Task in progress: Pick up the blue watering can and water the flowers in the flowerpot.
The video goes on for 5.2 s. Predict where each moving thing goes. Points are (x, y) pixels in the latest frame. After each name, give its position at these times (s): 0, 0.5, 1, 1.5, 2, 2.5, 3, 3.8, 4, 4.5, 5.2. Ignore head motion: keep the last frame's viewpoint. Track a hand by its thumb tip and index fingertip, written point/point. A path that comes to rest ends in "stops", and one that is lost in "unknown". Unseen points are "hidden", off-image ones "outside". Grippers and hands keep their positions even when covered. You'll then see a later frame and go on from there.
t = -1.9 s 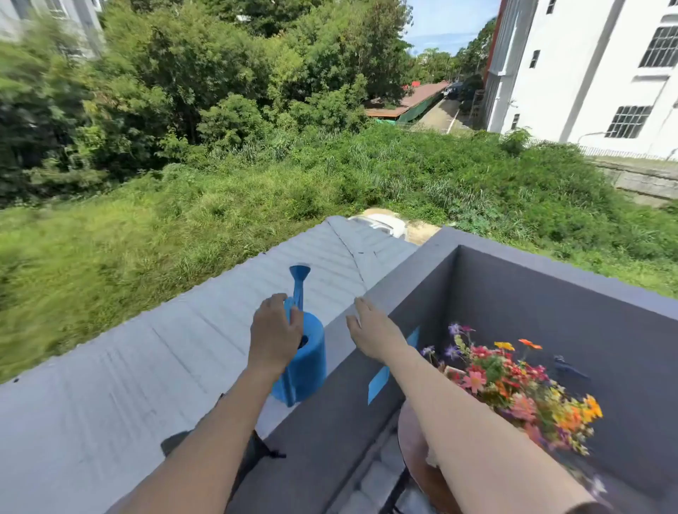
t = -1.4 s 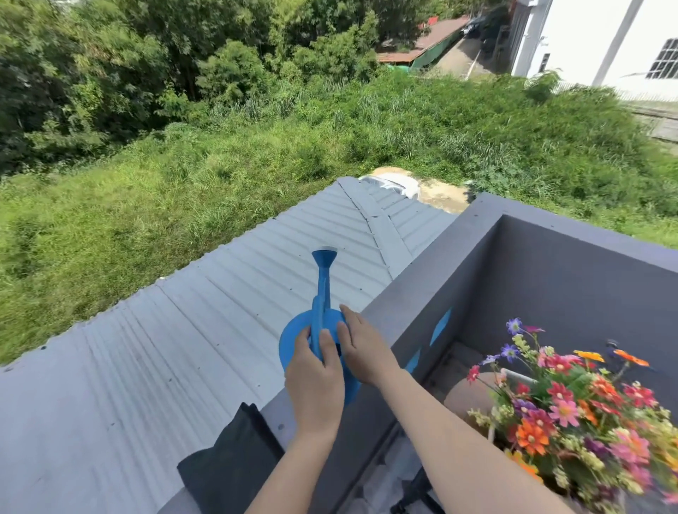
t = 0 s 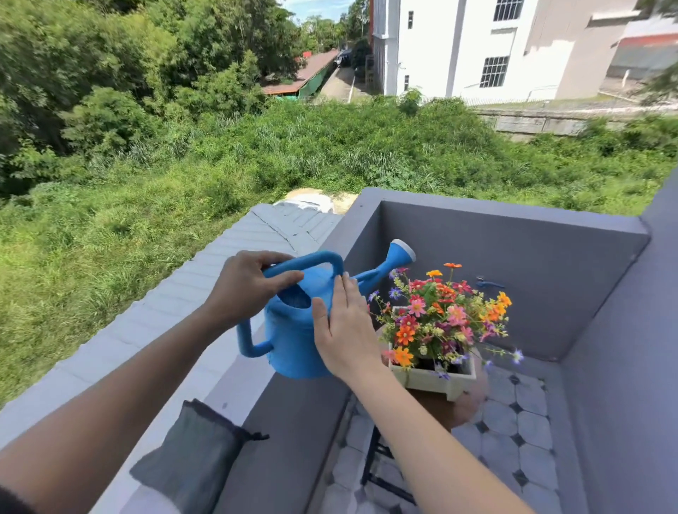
blue watering can: (300, 326) (279, 333) (255, 331) (235, 322) (235, 318) (243, 307) (258, 299) (278, 301) (273, 293) (284, 295) (239, 295)
left hand: (300, 275)/(303, 267) (293, 276)/(298, 272) (289, 264)/(288, 256) (278, 258)/(283, 240) (288, 257)/(293, 240) (300, 247)/(304, 228) (309, 232)/(309, 215) (338, 231)/(333, 215) (333, 226)/(328, 210) (347, 229)/(342, 216) (301, 231)/(294, 218)
right hand: (316, 300)/(338, 274) (298, 321)/(323, 290) (275, 328)/(295, 288) (254, 317)/(278, 274) (256, 318)/(281, 273) (267, 311)/(289, 263) (283, 297)/(302, 253) (304, 291)/(328, 251) (301, 285)/(320, 251) (313, 286)/(330, 253) (270, 286)/(287, 259)

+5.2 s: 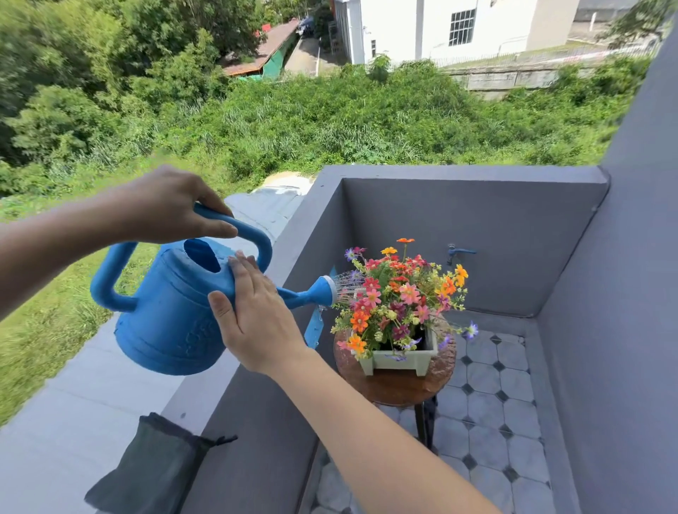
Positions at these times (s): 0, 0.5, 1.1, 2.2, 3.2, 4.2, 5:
blue watering can: (178, 305) (186, 275) (192, 306) (199, 334) (187, 302) (206, 296) (225, 309)
left hand: (242, 226)/(236, 212) (240, 201)/(233, 191) (263, 234)/(260, 222) (288, 252)/(280, 236) (264, 217)/(259, 205) (284, 209)/(277, 198) (229, 227)/(222, 231)
right hand: (216, 290)/(236, 257) (222, 258)/(237, 231) (229, 294)/(251, 258) (247, 319)/(268, 276) (234, 285)/(250, 250) (252, 274)/(266, 238) (243, 282)/(254, 241)

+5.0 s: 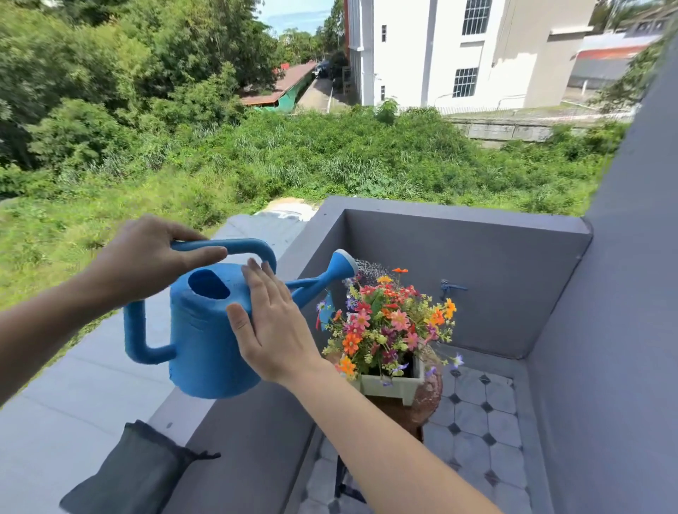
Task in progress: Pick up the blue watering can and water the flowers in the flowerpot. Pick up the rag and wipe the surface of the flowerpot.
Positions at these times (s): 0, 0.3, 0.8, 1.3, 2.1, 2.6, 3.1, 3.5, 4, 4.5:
blue watering can: (212, 326) (199, 334) (193, 330) (199, 346) (208, 347) stops
dark gray and yellow rag: (129, 472) (129, 472) (129, 472) (129, 472) (129, 472) (155, 489) (210, 460) (314, 423) (337, 406) (337, 394)
pale square flowerpot with colorful flowers: (390, 343) (390, 343) (390, 343) (390, 343) (390, 343) (390, 343) (390, 343) (390, 343) (379, 347) (375, 341)
left hand: (225, 252)/(218, 254) (188, 273)/(183, 275) (172, 306)/(174, 308) (187, 326)/(184, 331) (154, 378)/(156, 379) (152, 444)/(137, 452) (206, 416)/(205, 429) (310, 394)/(308, 392) (339, 371)/(341, 376) (335, 362)/(336, 365)
right hand: (231, 303)/(246, 265) (214, 308)/(225, 276) (197, 310)/(221, 294) (220, 331)/(229, 311) (217, 389)/(242, 364) (170, 464)/(198, 452) (237, 431)/(239, 437) (379, 415)/(375, 420) (409, 371)/(419, 377) (413, 368)/(413, 371)

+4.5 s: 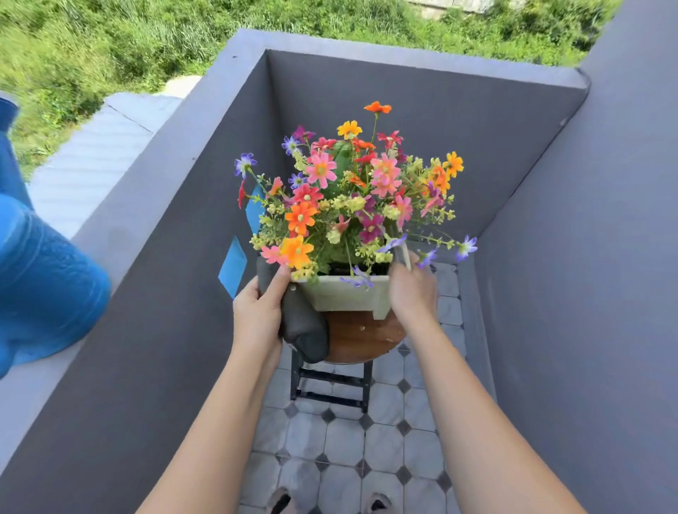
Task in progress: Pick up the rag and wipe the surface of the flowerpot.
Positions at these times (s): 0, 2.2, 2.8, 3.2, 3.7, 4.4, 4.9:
dark gray and yellow rag: (299, 318) (331, 252) (347, 257) (356, 259) (307, 231) (294, 255) (312, 248)
pale square flowerpot with colorful flowers: (347, 235) (348, 217) (350, 213) stops
left hand: (288, 271)/(291, 276) (341, 274)/(368, 251) unknown
right hand: (397, 266)/(394, 270) (399, 238)/(394, 248) (408, 232)/(401, 241) (410, 227)/(408, 235) (408, 225)/(404, 233) (409, 226)/(405, 239) (390, 217)/(431, 228)

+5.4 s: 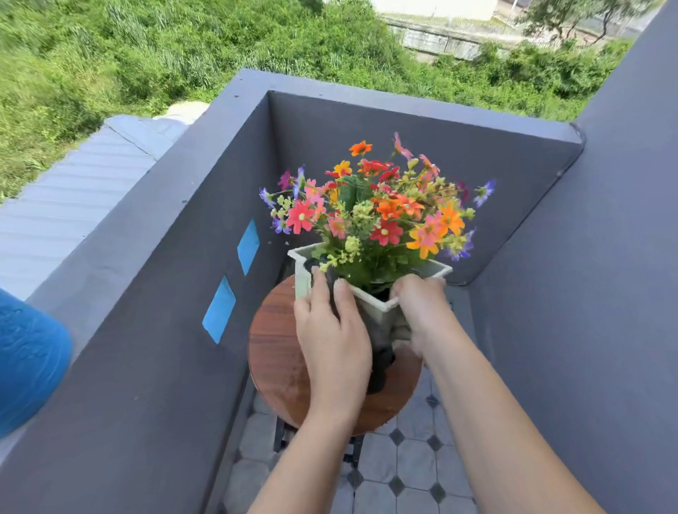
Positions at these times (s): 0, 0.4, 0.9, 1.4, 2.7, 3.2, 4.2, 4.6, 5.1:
dark gray and yellow rag: (371, 344) (348, 303) (371, 324) (371, 359) (303, 342) (337, 365) (344, 298) (361, 302) (339, 296)
pale square flowerpot with colorful flowers: (373, 265) (371, 266) (361, 269) (355, 278) (368, 289) (378, 280) (385, 269) (389, 267) (381, 262)
left hand: (342, 280)/(323, 259) (359, 306)/(355, 273) (367, 345)/(368, 305) (369, 378)/(391, 340) (310, 291)/(306, 292) (327, 301)/(312, 290) (353, 311)/(363, 283) (366, 319)/(378, 290) (345, 313)/(327, 286)
right hand: (391, 293)/(415, 280) (408, 302)/(415, 283) (402, 311)/(401, 298) (398, 312)/(409, 299) (421, 295)/(406, 300) (368, 315)/(446, 331) (399, 319)/(403, 309) (401, 314)/(392, 309) (391, 319)/(389, 315)

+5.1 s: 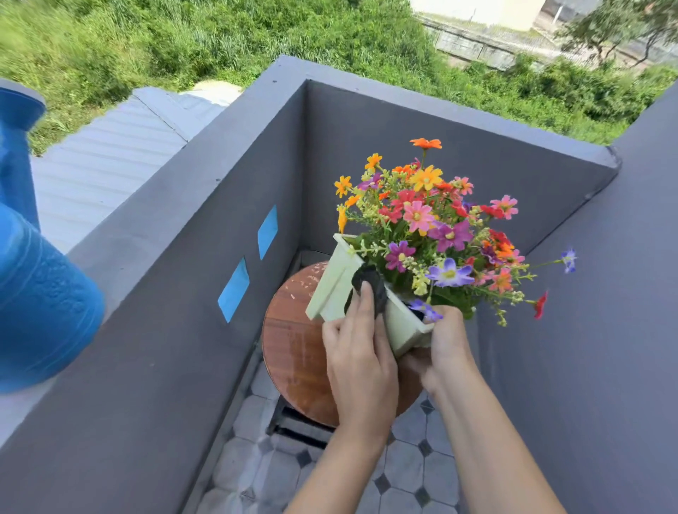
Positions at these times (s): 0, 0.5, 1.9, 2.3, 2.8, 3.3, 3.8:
dark gray and yellow rag: (368, 291) (361, 317) (344, 358) (354, 310) (329, 258) (334, 329) (336, 364)
pale square flowerpot with colorful flowers: (411, 263) (407, 271) (411, 284) (420, 286) (418, 280) (503, 250) (537, 263)
left hand: (373, 309)/(356, 280) (372, 341)/(356, 309) (345, 287)/(338, 311) (367, 297)/(357, 325) (331, 273)/(332, 252) (331, 298)/(333, 286) (370, 432)/(367, 394)
right hand: (414, 320)/(413, 316) (418, 332)/(422, 326) (392, 331)/(438, 362) (385, 310)/(378, 323) (406, 329)/(414, 337) (490, 299)/(495, 311) (533, 300)/(529, 303)

